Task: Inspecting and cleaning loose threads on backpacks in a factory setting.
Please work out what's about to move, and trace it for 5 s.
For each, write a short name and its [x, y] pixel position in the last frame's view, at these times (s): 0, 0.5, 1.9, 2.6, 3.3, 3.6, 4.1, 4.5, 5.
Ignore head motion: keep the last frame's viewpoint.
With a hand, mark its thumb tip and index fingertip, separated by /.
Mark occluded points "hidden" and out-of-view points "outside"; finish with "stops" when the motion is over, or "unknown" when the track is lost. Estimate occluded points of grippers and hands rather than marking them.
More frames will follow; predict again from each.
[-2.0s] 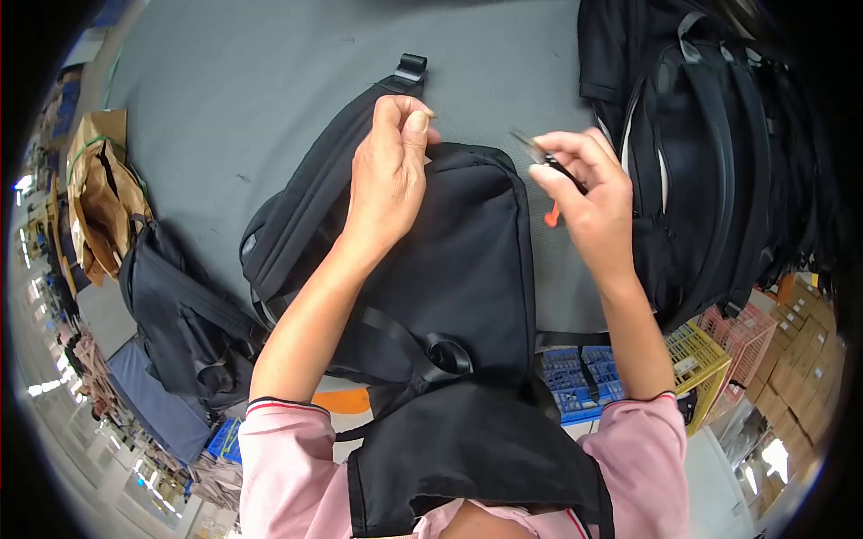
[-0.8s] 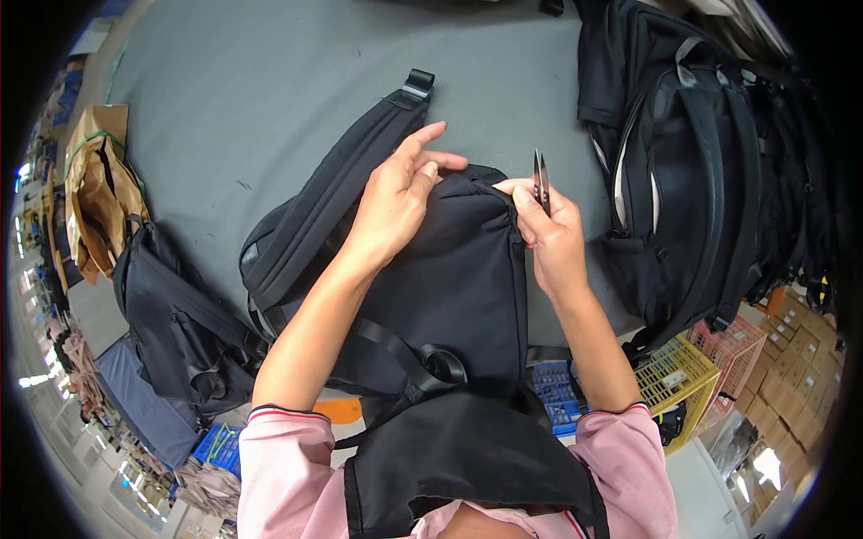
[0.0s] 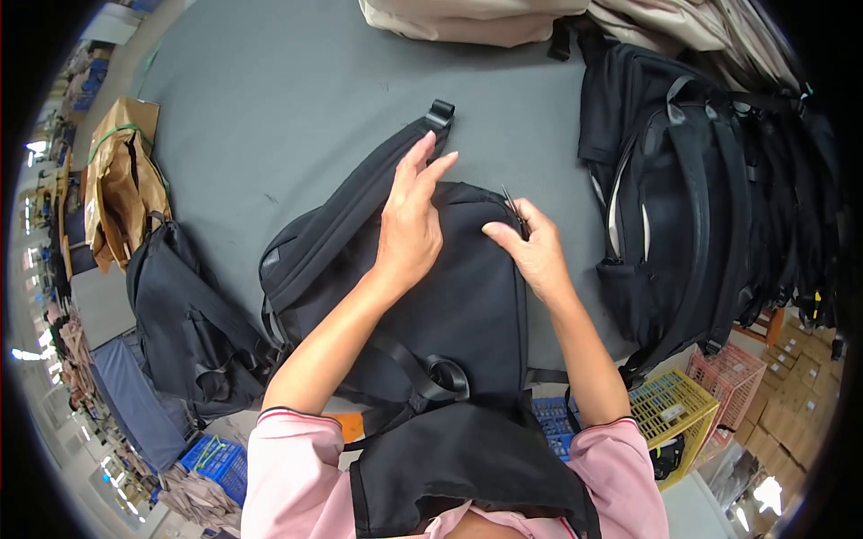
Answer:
thread snips with orange cord: [516, 216] [558, 180] [523, 351] [512, 280] [606, 284] [584, 304] [529, 291] [540, 379] [527, 369]
black backpack: [415, 290] [415, 270] [368, 323] [369, 323] [374, 339] [369, 345] [366, 329] [373, 322] [371, 344]
left hand: [431, 188]/[454, 156] [408, 229]/[410, 171] [438, 311]/[453, 297] [438, 336]/[450, 323] [499, 416]/[503, 393] [485, 385]/[489, 364] [418, 307]/[444, 300] [407, 237]/[430, 228] [433, 362]/[433, 341]
right hand: [496, 216]/[503, 217] [508, 185]/[525, 181] [489, 358]/[487, 340] [498, 302]/[503, 282] [578, 304]/[577, 291] [550, 331]/[551, 307] [499, 297]/[491, 288] [507, 373]/[525, 352] [489, 376]/[494, 371]

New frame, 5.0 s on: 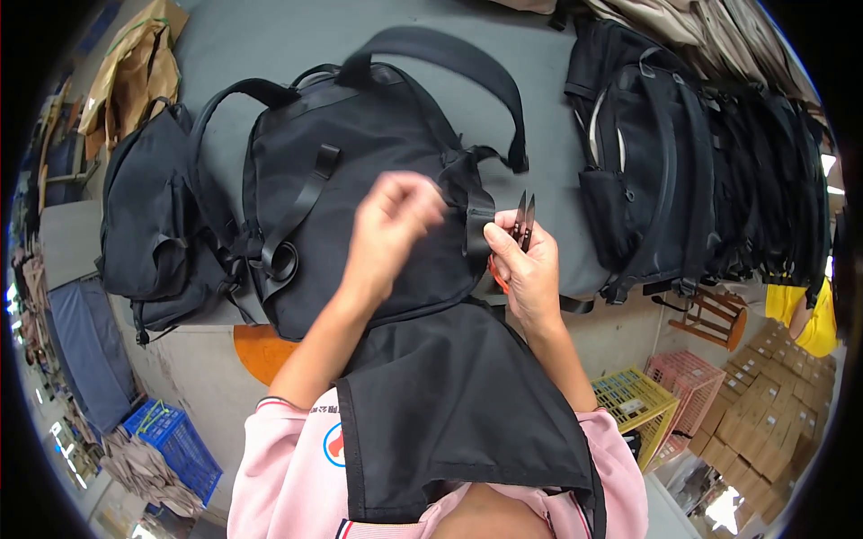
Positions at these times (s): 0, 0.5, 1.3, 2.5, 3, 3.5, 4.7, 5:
thread snips with orange cord: [523, 224] [522, 235] [506, 243] [473, 265] [506, 262] [581, 281] [558, 278] [553, 281]
black backpack: [361, 202] [359, 205] [368, 201] [398, 181] [414, 205] [411, 209] [395, 208] [393, 215]
left hand: [433, 198]/[432, 187] [436, 221]/[419, 201] [465, 223]/[474, 216] [438, 259]/[450, 252] [491, 267]/[495, 246] [537, 252]/[540, 208] [531, 264]/[535, 215] [527, 269]/[536, 221]
right hand: [485, 227]/[489, 229] [496, 236]/[504, 220] [497, 248]/[510, 225] [472, 272]/[478, 264] [511, 268]/[518, 264] [557, 279]/[581, 266] [543, 278]/[565, 264] [540, 282]/[561, 267]

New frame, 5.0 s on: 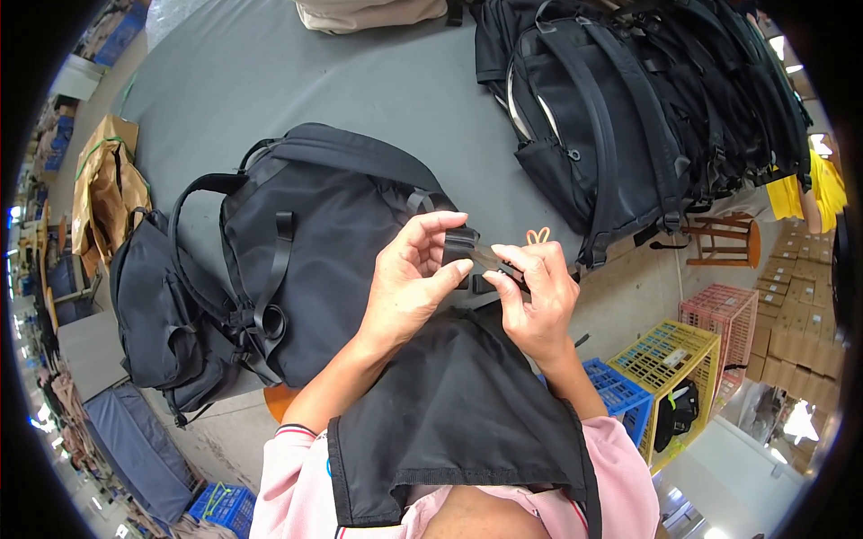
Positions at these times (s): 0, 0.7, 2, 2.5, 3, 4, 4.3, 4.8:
thread snips with orange cord: [502, 265] [502, 246] [498, 265] [452, 301] [532, 279] [466, 255] [465, 235] [442, 221]
black backpack: [330, 256] [346, 231] [336, 251] [340, 242] [330, 240] [315, 261] [319, 259] [322, 259]
left hand: [469, 263]/[464, 215] [438, 236]/[431, 236] [413, 188]/[416, 183] [472, 158]/[454, 193] [422, 206]/[444, 213] [404, 255]/[426, 245] [414, 273]/[440, 282] [441, 299]/[408, 282]
right hand: [492, 271]/[502, 250] [487, 247]/[499, 233] [487, 271]/[490, 247] [463, 287]/[453, 268] [502, 264]/[502, 246] [465, 260]/[468, 237] [429, 235]/[425, 205] [407, 235]/[400, 211]

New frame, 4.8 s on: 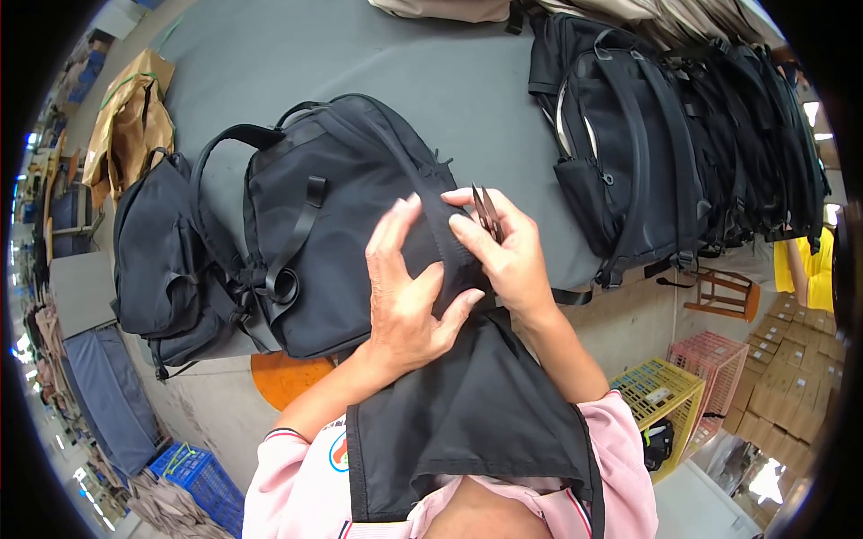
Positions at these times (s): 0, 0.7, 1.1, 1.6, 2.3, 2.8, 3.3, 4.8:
thread snips with orange cord: [488, 217] [481, 245] [492, 245] [487, 253] [472, 253] [543, 263] [518, 196] [468, 90]
black backpack: [357, 232] [350, 224] [348, 225] [349, 225] [349, 225] [363, 224] [354, 225] [320, 115]
left hand: [471, 293]/[443, 270] [451, 272]/[443, 244] [451, 274]/[444, 243] [447, 270]/[438, 248] [453, 296]/[442, 252] [380, 242]/[382, 225] [241, 164]/[223, 141] [221, 198]/[202, 168]
right hand: [452, 223]/[449, 199] [483, 256]/[484, 230] [487, 250]/[490, 227] [479, 263]/[486, 238] [470, 262]/[474, 242] [521, 255]/[525, 253] [495, 184]/[488, 189] [429, 140]/[443, 114]

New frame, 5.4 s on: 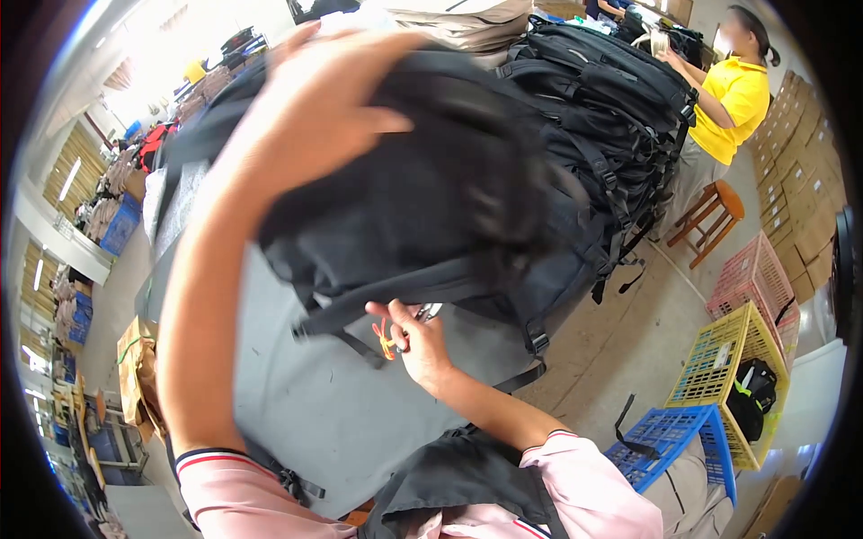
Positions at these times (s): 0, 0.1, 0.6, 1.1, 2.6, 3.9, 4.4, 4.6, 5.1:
thread snips with orange cord: [423, 315] [434, 304] [470, 283] [600, 279] [355, 357] [302, 275] [292, 276] [288, 277] [311, 272]
black backpack: [411, 182] [455, 170] [497, 196] [506, 195] [488, 187] stops
black backpack: [259, 472] [259, 472] [259, 472] [259, 472] [185, 468] [313, 343] [294, 345] [294, 347] [310, 346]
left hand: [383, 114]/[421, 32] [509, 138]/[569, 62] [402, 304]/[394, 269] [470, 212]/[433, 198] [255, 437]/[246, 444] [289, 297]/[296, 292] [286, 291]/[288, 291] [286, 290]/[287, 289] [292, 298]/[290, 290]
right hand: [395, 299]/[396, 316] [423, 278]/[415, 289] [456, 267]/[457, 256] [585, 275]/[601, 265] [345, 366]/[335, 367] [296, 281]/[296, 277] [296, 280]/[290, 269] [295, 280]/[287, 271] [313, 282]/[305, 272]

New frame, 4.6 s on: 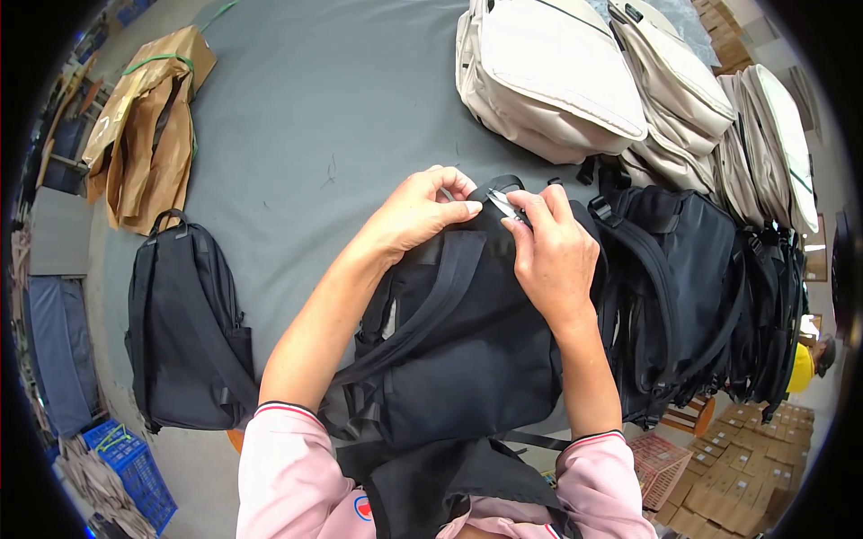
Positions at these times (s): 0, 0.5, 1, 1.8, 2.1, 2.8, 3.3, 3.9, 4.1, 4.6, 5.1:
thread snips with orange cord: [510, 208] [516, 209] [484, 175] [498, 201] [511, 202] [503, 203] [505, 208] [515, 218] [499, 231] [482, 215] [476, 215]
black backpack: [465, 334] [471, 332] [469, 324] [464, 319] [468, 321] [461, 321] [460, 329] [462, 322] [460, 315] [465, 287] [458, 291]
left hand: [481, 207]/[474, 199] [464, 211]/[468, 196] [456, 211]/[449, 201] [458, 205]/[461, 202] [469, 197]/[469, 182] [459, 187]/[463, 183] [460, 189]/[453, 183] [458, 198]/[459, 190] [444, 212]/[450, 205] [446, 195]/[451, 190] [446, 190]/[450, 192]
right hand: [513, 220]/[519, 202] [506, 220]/[510, 200] [478, 184]/[481, 168] [496, 202]/[504, 187] [495, 217]/[492, 206] [488, 211]/[482, 207] [489, 213]/[484, 209] [497, 217]/[491, 217] [482, 231]/[476, 229] [480, 227]/[486, 207] [478, 226]/[481, 204]

